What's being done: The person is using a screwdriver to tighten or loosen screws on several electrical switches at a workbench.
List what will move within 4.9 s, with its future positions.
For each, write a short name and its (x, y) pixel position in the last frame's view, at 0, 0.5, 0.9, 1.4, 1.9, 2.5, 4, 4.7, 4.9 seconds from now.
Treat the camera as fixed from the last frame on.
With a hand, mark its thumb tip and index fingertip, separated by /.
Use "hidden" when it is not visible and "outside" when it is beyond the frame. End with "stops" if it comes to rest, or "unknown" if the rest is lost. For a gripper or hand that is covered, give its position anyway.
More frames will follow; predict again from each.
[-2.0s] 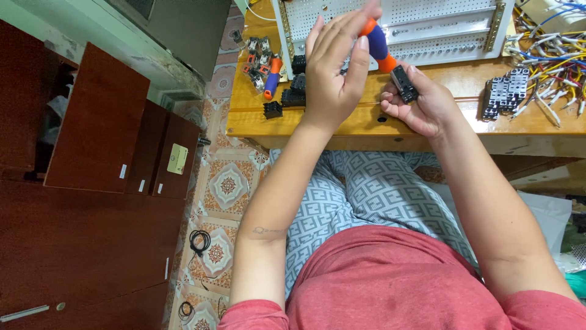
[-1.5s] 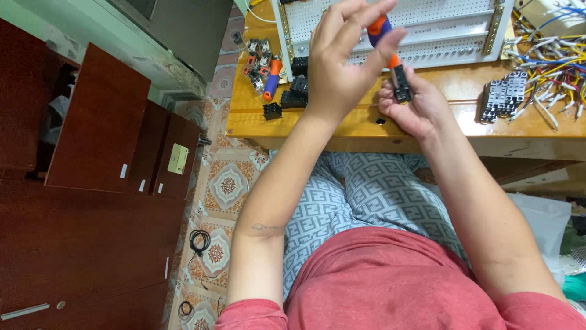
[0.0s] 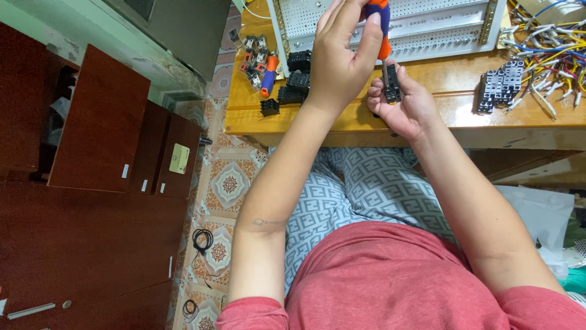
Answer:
orange and blue screwdriver: (384, 46) (386, 49) (385, 50) (385, 50) (378, 48) (380, 47) (391, 53) stops
left hand: (372, 21)/outside (398, 28)/(386, 2) (394, 28)/(386, 6) (393, 35)/(383, 6) (382, 35)/outside (380, 36)/(362, 1) (403, 31)/(395, 5) (384, 29)/(390, 0) (406, 38)/(395, 4)
right hand: (398, 65)/(389, 63) (397, 65)/(389, 66) (398, 65)/(389, 67) (397, 66)/(388, 67) (392, 66)/(379, 75) (394, 65)/(378, 66) (392, 65)/(378, 75) (392, 65)/(379, 69) (391, 64)/(377, 77)

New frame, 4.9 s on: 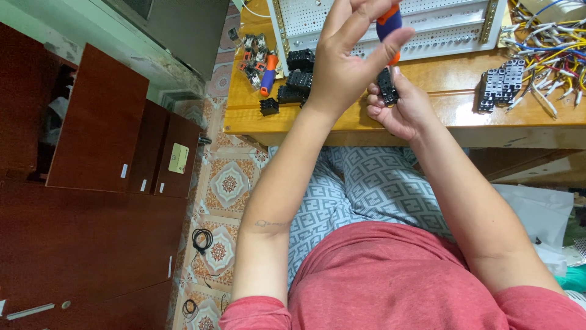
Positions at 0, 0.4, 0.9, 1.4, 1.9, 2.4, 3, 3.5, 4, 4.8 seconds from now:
orange and blue screwdriver: (393, 52) (392, 54) (388, 53) (369, 35) (357, 65) (374, 69) stops
left hand: (406, 37)/(395, 3) (404, 39)/(397, 1) (392, 29)/(390, 7) (382, 37)/(363, 3) (371, 62)/(348, 20) (362, 54)/(360, 14) (363, 33)/(362, 9) (359, 39)/(371, 12) (378, 47)/(364, 12) (379, 48)/(370, 15)

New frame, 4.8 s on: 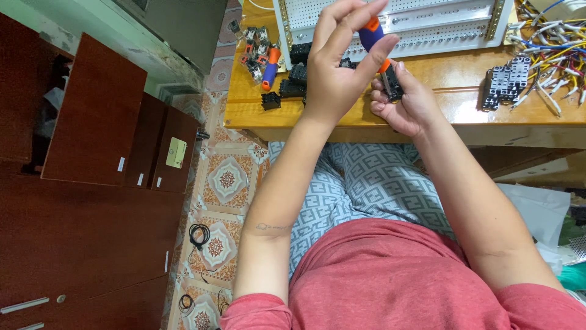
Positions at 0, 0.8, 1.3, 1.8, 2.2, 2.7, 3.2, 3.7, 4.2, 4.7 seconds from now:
left hand: (388, 40)/(381, 6) (374, 38)/(382, 0) (381, 45)/(374, 3) (386, 41)/(384, 17) (392, 38)/(389, 5) (384, 34)/(386, 6) (379, 38)/(392, 6) (399, 41)/(393, 8) (388, 37)/(390, 11) (374, 38)/(383, 6)

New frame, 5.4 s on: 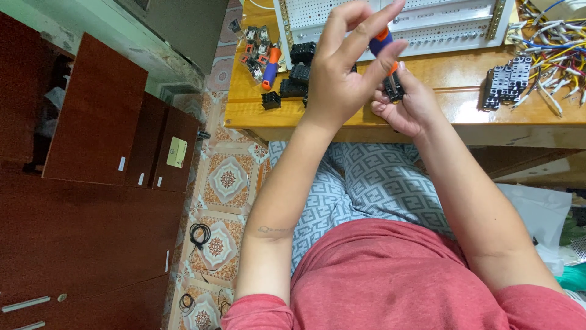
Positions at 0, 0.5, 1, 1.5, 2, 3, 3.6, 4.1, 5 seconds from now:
orange and blue screwdriver: (389, 62) (388, 64) (377, 86) (341, 103) (335, 112) (363, 145) (364, 137) (364, 137) (359, 128)
black relay socket block: (393, 86) (393, 86) (392, 86) (404, 72) (401, 74) (414, 84) (412, 82) (411, 81) (405, 75)
left hand: (398, 43)/(396, 5) (392, 45)/outside (389, 93)/(387, 60) (341, 114)/(322, 114) (334, 126)/(314, 128) (365, 151)/(363, 132) (366, 148)/(356, 139) (366, 152)/(352, 138) (362, 138)/(353, 130)
right hand: (397, 59)/(386, 75) (398, 58)/(381, 72) (394, 65)/(379, 59) (418, 63)/(404, 42) (413, 72)/(403, 48) (435, 59)/(408, 77) (434, 61)/(409, 77) (434, 61)/(408, 78) (428, 55)/(401, 71)

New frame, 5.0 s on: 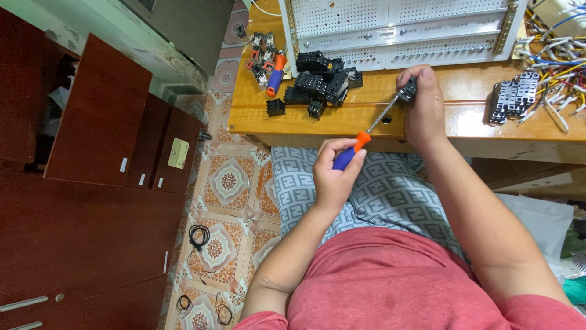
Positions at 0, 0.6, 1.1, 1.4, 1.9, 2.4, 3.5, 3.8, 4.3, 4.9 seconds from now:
left hand: (363, 151)/(355, 143) (349, 140)/(352, 128) (342, 138)/(349, 127) (352, 140)/(340, 122) (341, 136)/(345, 122) (348, 140)/(348, 128) (358, 151)/(346, 133) (353, 151)/(343, 135) (361, 155)/(345, 139) (349, 147)/(339, 132)
right hand: (431, 71)/(403, 86) (425, 61)/(395, 80) (422, 63)/(394, 82) (422, 62)/(394, 82) (425, 62)/(398, 81) (422, 63)/(396, 81) (426, 65)/(399, 82) (430, 65)/(402, 82) (429, 65)/(401, 81) (443, 69)/(401, 83)

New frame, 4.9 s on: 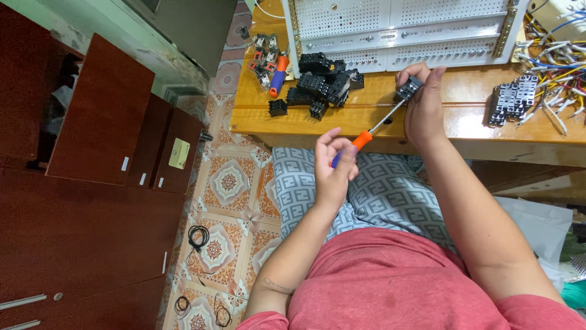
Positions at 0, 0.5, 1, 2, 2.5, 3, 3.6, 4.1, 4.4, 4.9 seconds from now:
left hand: (350, 147)/(341, 132) (346, 145)/(333, 130) (352, 148)/(330, 129) (350, 150)/(336, 138) (366, 155)/(359, 138) (371, 153)/(364, 138) (349, 146)/(343, 129) (336, 142)/(338, 131) (363, 152)/(341, 135) (365, 155)/(345, 136)

